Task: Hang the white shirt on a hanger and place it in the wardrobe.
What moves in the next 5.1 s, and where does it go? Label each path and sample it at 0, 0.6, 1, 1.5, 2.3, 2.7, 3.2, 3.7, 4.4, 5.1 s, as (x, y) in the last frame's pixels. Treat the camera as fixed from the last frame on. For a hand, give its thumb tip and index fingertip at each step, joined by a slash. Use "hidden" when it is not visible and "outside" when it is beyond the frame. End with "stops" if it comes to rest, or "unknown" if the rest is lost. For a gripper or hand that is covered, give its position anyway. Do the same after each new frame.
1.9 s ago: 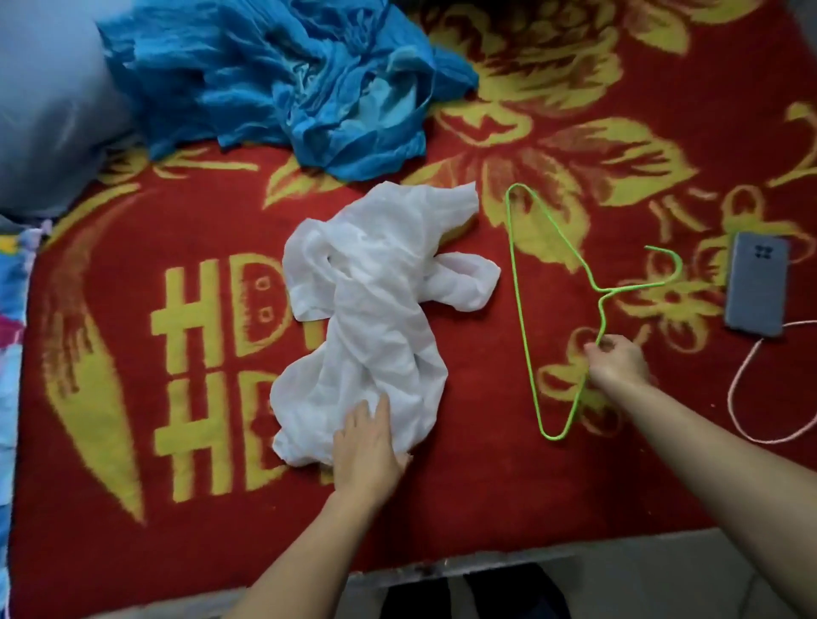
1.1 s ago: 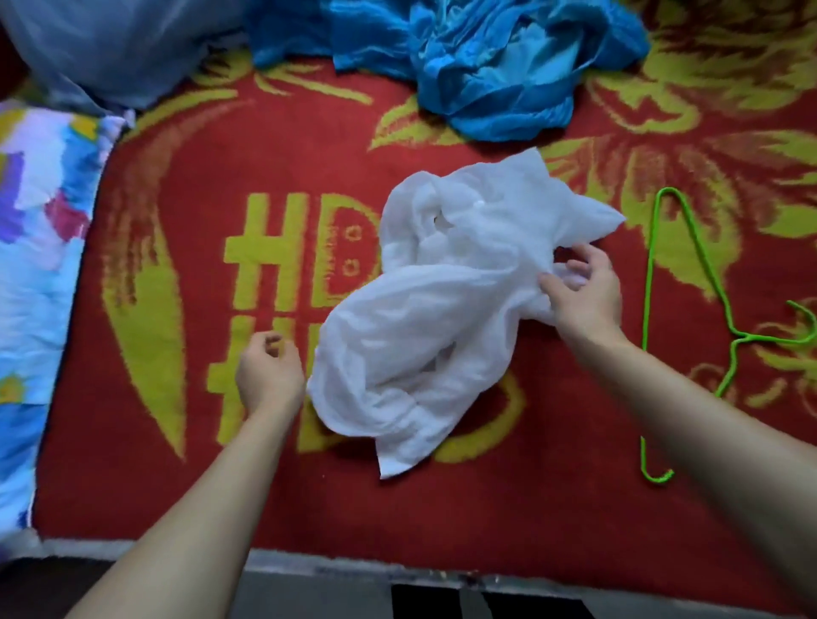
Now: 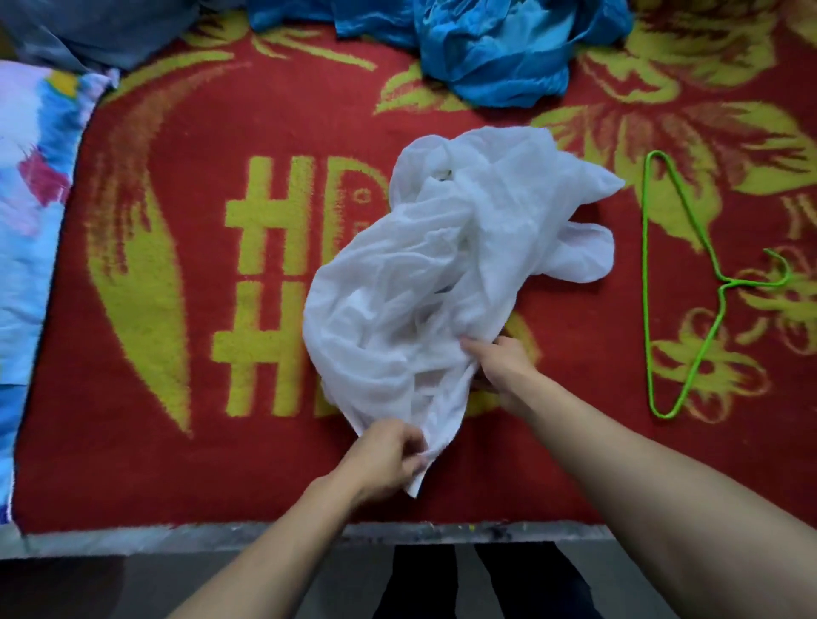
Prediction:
white shirt: (447, 281) (589, 383) outside hidden hidden outside (558, 480) (499, 424) (502, 422) (530, 426)
green hanger: (689, 283) (689, 283) (689, 283) (689, 283) (689, 283) (689, 283) (689, 283) (689, 283) (631, 194) (472, 271)
left hand: (424, 460)/(423, 466) (632, 442)/(709, 420) outside unknown
right hand: (458, 343)/(459, 344) (728, 606)/(721, 569) outside unknown

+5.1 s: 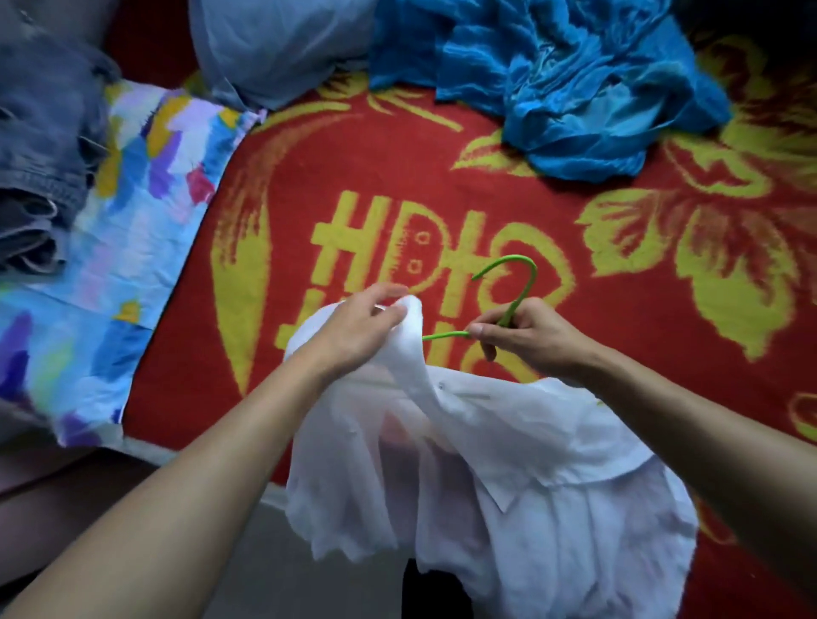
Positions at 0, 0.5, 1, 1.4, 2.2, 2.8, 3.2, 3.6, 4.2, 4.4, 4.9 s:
white shirt: (492, 479) (468, 478) (496, 451) (594, 358) hidden hidden hidden hidden hidden hidden hidden
green hanger: (475, 334) (496, 265) (582, 297) hidden hidden hidden hidden hidden hidden hidden hidden
left hand: (406, 304)/(412, 290) (452, 298)/(453, 323) (489, 298)/(416, 319) unknown
right hand: (468, 330)/(475, 351) (446, 415)/(452, 398) (747, 330)/(764, 356) unknown

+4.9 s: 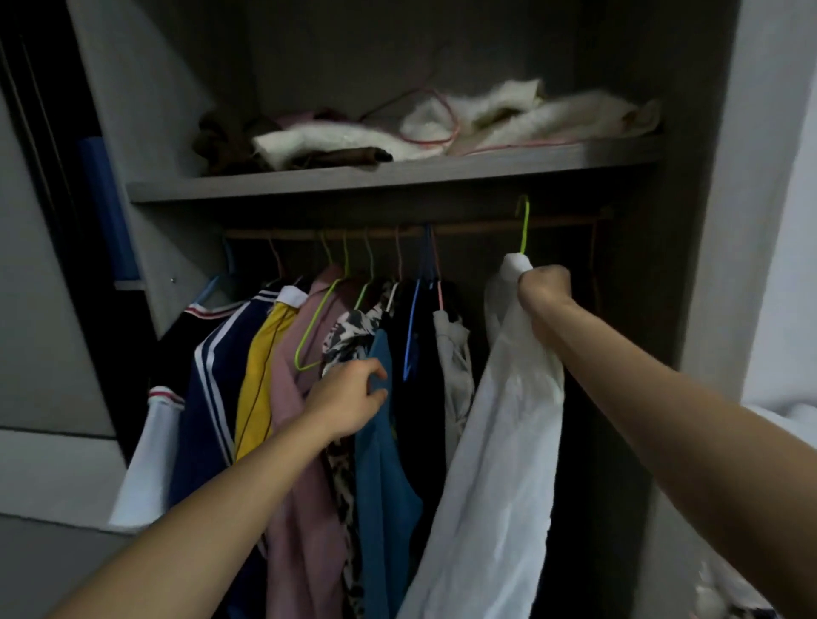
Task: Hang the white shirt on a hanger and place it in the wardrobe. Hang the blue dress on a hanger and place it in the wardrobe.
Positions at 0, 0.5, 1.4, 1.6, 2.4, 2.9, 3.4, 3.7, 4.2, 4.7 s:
white shirt: (500, 466) (469, 400) (457, 401) (457, 401) hidden hidden hidden hidden hidden hidden
green hanger: (523, 245) (470, 253) (466, 255) (466, 255) hidden hidden hidden hidden hidden hidden
pink hanger: (595, 274) (595, 274) (569, 297) (558, 317) hidden hidden hidden hidden hidden hidden
left hand: (387, 386)/(386, 376) (400, 312)/(404, 305) (446, 313)/(449, 310) (427, 315)/(431, 313) outside unknown
right hand: (526, 259)/(527, 278) (473, 278)/(481, 291) (562, 266)/(566, 271) (533, 277)/(539, 288) unknown

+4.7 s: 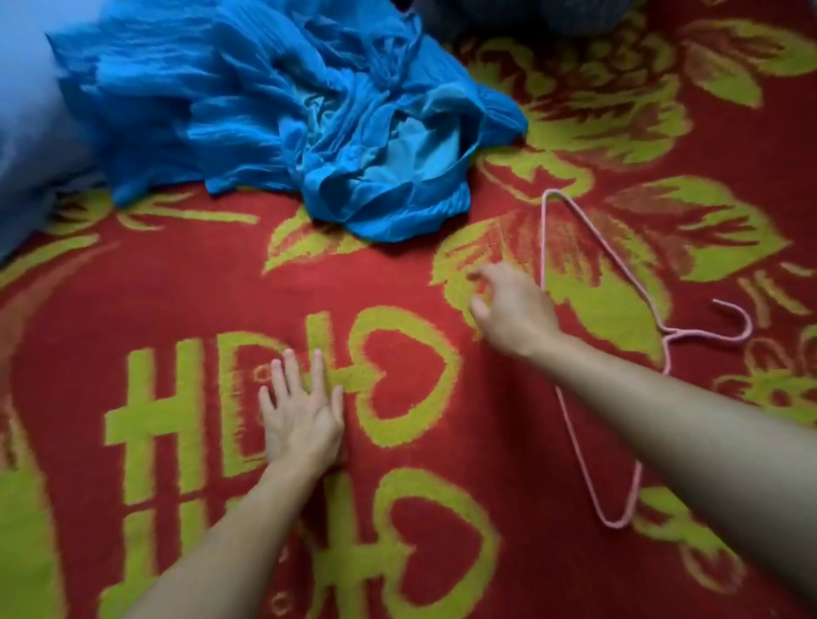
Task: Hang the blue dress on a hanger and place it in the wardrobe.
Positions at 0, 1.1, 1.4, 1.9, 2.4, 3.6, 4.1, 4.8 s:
blue dress: (300, 115) (403, 283) (409, 310) (462, 611) hidden hidden hidden (466, 585)
left hand: (337, 384)/(311, 350) (533, 372)/(550, 329) (507, 403)/(486, 395) outside unknown
right hand: (475, 293)/(471, 270) (559, 569)/(541, 543) (531, 513)/(561, 487) (687, 603)/(661, 556) unknown

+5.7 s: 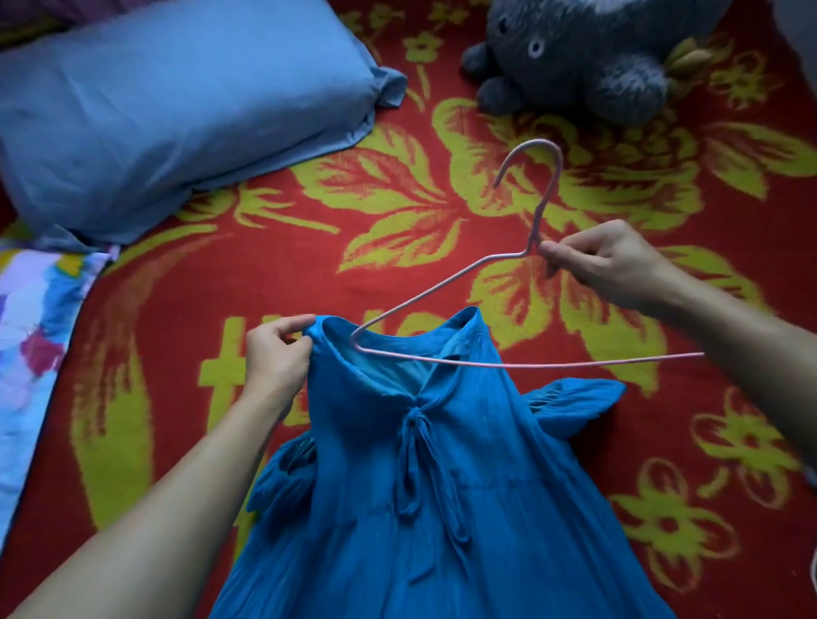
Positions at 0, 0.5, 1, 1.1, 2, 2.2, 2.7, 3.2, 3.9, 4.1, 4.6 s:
blue dress: (428, 491) (429, 504) (435, 504) (435, 503) (445, 505) (437, 514) outside hidden hidden hidden hidden
pink hanger: (523, 300) (358, 367) (334, 367) (333, 365) (437, 320) (431, 339) hidden hidden hidden hidden hidden
left hand: (306, 345)/(317, 319) (332, 340)/(336, 344) (289, 353)/(286, 368) (287, 354)/(287, 370) (332, 344)/(323, 361) (337, 343)/(334, 355) unknown
right hand: (538, 243)/(546, 277) (434, 301)/(439, 321) (494, 358)/(484, 352) (498, 359)/(489, 350) (483, 292)/(491, 316) (485, 309)/(493, 336) unknown

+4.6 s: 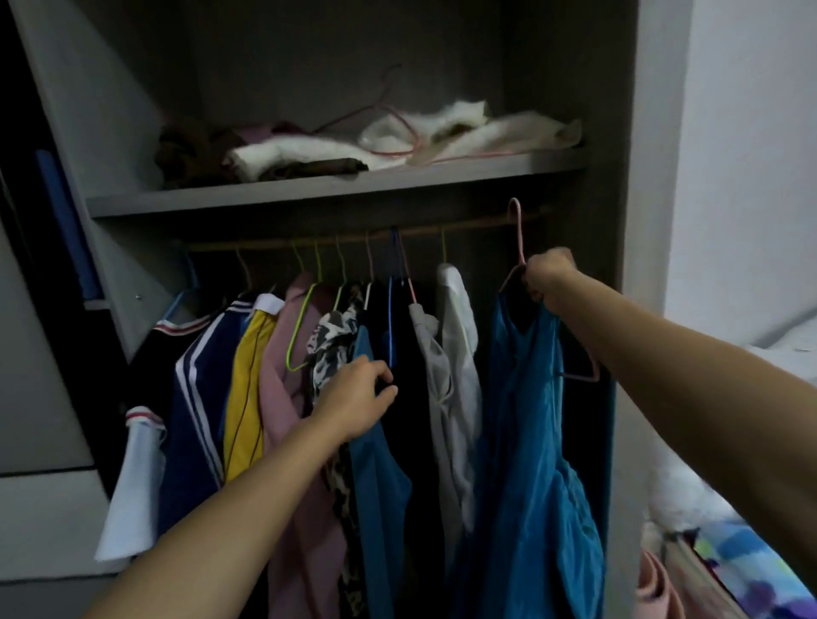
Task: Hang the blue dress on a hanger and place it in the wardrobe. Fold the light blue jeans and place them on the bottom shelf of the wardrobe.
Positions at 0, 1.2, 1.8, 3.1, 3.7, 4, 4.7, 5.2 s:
blue dress: (530, 466) (477, 469) (477, 469) hidden hidden hidden hidden hidden
pink hanger: (530, 300) (429, 308) hidden hidden hidden hidden hidden hidden
left hand: (398, 385)/(390, 378) (419, 333)/(420, 335) outside outside outside outside outside outside
right hand: (529, 263)/(523, 269) (517, 305)/(512, 306) outside outside outside outside outside unknown

